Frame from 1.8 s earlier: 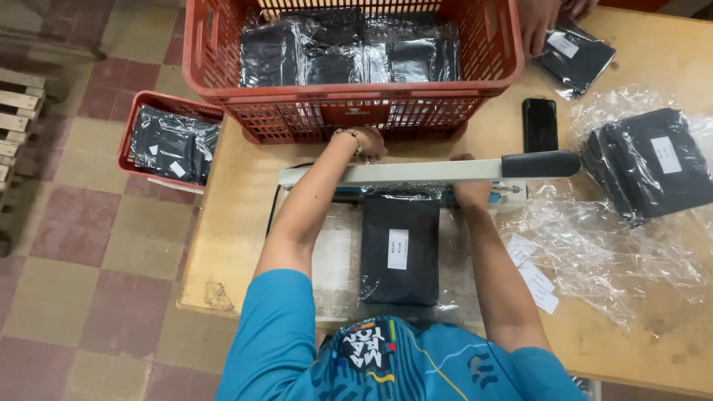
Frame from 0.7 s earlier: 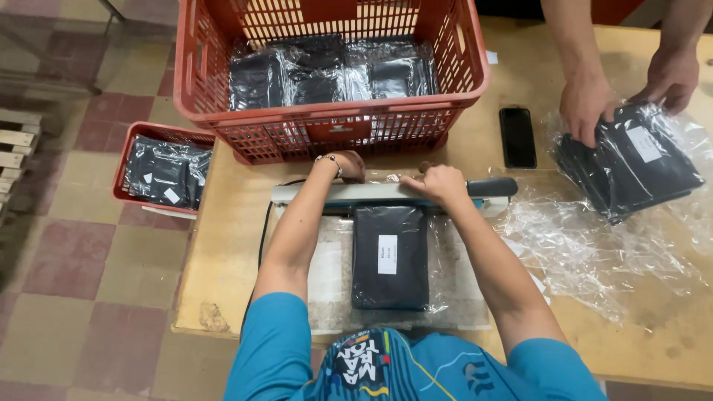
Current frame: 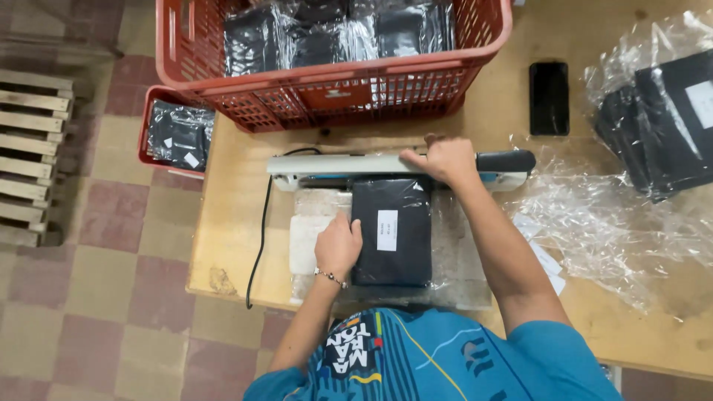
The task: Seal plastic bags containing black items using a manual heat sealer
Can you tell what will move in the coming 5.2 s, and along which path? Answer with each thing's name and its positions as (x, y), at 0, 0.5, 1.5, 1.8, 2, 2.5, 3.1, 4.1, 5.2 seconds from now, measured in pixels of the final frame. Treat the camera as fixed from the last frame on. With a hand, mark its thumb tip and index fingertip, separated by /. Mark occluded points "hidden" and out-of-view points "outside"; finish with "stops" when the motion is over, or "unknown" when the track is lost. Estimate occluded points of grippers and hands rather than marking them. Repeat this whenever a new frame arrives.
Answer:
left hand: (356, 222)/(347, 228) (374, 216)/(356, 221) (371, 215)/(368, 217) (366, 216)/(362, 217) (365, 216)/(361, 217) (366, 212)/(362, 221) (360, 215)/(357, 218) (364, 217)/(364, 216) (381, 211)/(373, 218)
right hand: (403, 153)/(429, 148) (404, 155)/(430, 147) (400, 153)/(427, 138) (399, 155)/(428, 139) (400, 156)/(428, 145) (398, 155)/(426, 137) (399, 158)/(427, 138) (403, 151)/(434, 143) (412, 144)/(421, 130)

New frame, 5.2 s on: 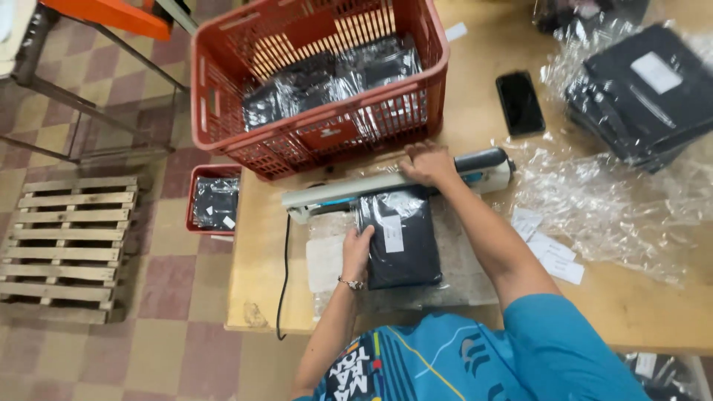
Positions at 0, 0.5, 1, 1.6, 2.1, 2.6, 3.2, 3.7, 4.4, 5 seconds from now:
heat sealer lever with black handle: (396, 179) (387, 159) stops
black item in labeled clear bag: (400, 237) (408, 233) (418, 275) (425, 277) (430, 285) (475, 313) (631, 382) stops
black item in labeled clear bag: (590, 13) (590, 13) (590, 13) (590, 13) (590, 13) (590, 13) (590, 13) (590, 13) (590, 13) (626, 82)
left hand: (380, 225)/(375, 233) (387, 232)/(377, 222) (397, 300)/(396, 304) (406, 215)/(407, 209) (421, 220)/(426, 217) (477, 290)/(480, 270) (500, 311)/(490, 305) (365, 218)/(363, 207) (575, 217)/(578, 215) (602, 104)/(579, 103)
right hand: (397, 162)/(406, 150) (406, 176)/(411, 182) (410, 226)/(413, 216) (397, 193)/(397, 189) (428, 178)/(427, 183) (476, 321)/(476, 300) outside (398, 187)/(409, 181) (692, 169)/outside (639, 96)/(659, 116)

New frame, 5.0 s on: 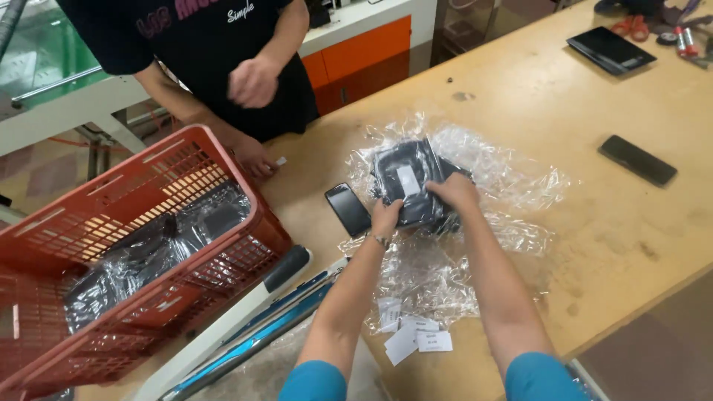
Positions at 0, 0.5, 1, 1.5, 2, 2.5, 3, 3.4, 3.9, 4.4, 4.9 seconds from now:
heat sealer lever with black handle: (223, 332) (223, 332) (223, 332) (223, 332) (223, 332) (223, 332) (223, 332) (223, 332) (221, 323) (244, 330) (246, 329)
black item in labeled clear bag: (408, 182) (340, 372) outside outside outside (287, 391) (286, 390) (285, 388) (280, 389) (275, 394) (281, 385)
left hand: (403, 198)/(392, 199) outside/(299, 359) outside/(222, 396) (196, 379)/(199, 384) (216, 383)/(203, 387) (219, 373)/(223, 368) (215, 378)/(211, 375) (220, 379)/(208, 370) (222, 389)/(213, 397) (216, 389)/(218, 400) outside
right hand: (418, 190)/(440, 196) (364, 345)/(359, 328) (274, 369)/(271, 369) (290, 315)/(290, 316) (300, 305)/(304, 297) (303, 296)/(307, 298) (303, 296)/(309, 297) (299, 294)/(309, 296) (215, 304)/(225, 301) (249, 308)/(284, 301) (246, 320)/(281, 299)

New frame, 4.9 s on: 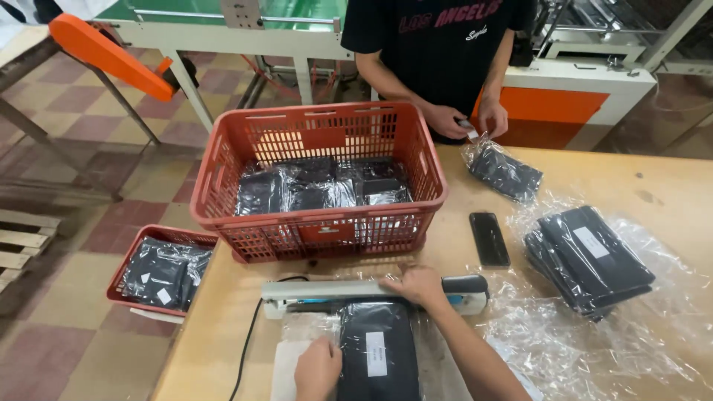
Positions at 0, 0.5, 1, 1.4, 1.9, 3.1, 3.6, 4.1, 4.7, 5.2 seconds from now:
heat sealer lever with black handle: (374, 288) (374, 288) (374, 290) (376, 289) (376, 290) (377, 290) (375, 289) (375, 290) (385, 276) (386, 276)
black item in labeled clear bag: (378, 352) (376, 349) (376, 354) (379, 351) (379, 354) (380, 355) (379, 354) (377, 355) (383, 360) outside
left hand: (333, 348)/(330, 355) (337, 335)/(335, 343) (364, 327)/(349, 328) (370, 331)/(358, 328) (362, 340)/(350, 337) (359, 341)/(347, 339) (359, 339)/(345, 337) (357, 335)/(346, 336) (366, 354)/(352, 344) outside
right hand: (380, 282)/(408, 282) (380, 280)/(412, 293) (381, 281)/(405, 290) (379, 284)/(399, 267) (379, 283)/(398, 265) (380, 284)/(398, 263) (380, 284)/(396, 264) (379, 284)/(397, 267) (397, 281)/(396, 276) (382, 327)/(396, 324)

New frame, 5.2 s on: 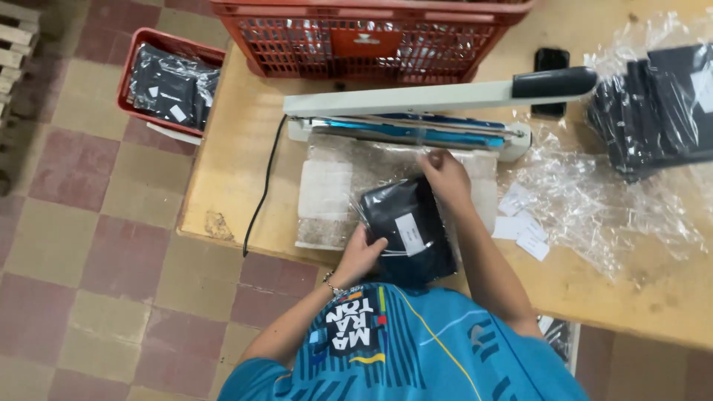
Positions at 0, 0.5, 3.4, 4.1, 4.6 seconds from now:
black item in labeled clear bag: (408, 232) (384, 240) hidden (557, 345) (557, 345)
black item in labeled clear bag: (685, 98) (685, 98) (696, 89) (542, 206) (444, 253)
left hand: (386, 238)/(380, 221) (388, 245)/(376, 245) (406, 174)/(394, 171) (506, 179)/(500, 156) (397, 241)/(401, 208)
right hand: (418, 157)/(430, 158) (542, 151)/(535, 150) (676, 115)/(688, 122) (510, 238)/(537, 225) (451, 253)/(459, 221)

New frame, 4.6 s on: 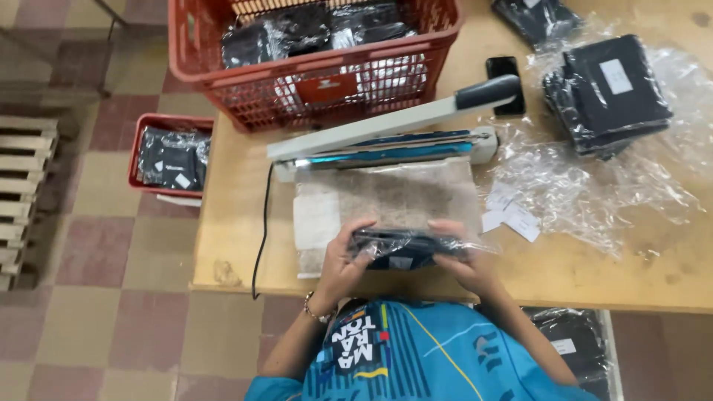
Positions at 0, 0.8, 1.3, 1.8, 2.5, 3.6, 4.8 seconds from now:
heat sealer lever with black handle: (393, 120) (393, 120) (393, 120) (393, 120) (393, 120) (393, 120) (383, 142)
black item in labeled clear bag: (403, 247) (393, 240) (391, 234) (389, 228) (388, 216) (392, 214) (390, 210)
left hand: (375, 250)/(373, 219) (350, 164)/(354, 167) (348, 178)/(342, 177) (349, 174)/(340, 171) (342, 166)/(340, 163) (354, 143)/(351, 141) (351, 134)/(352, 136)
right hand: (432, 255)/(433, 223) (438, 169)/(435, 168) (423, 152)/(422, 146) (427, 147)/(427, 146) (432, 141)/(438, 148) (430, 121)/(431, 115) (387, 124)/(411, 116)

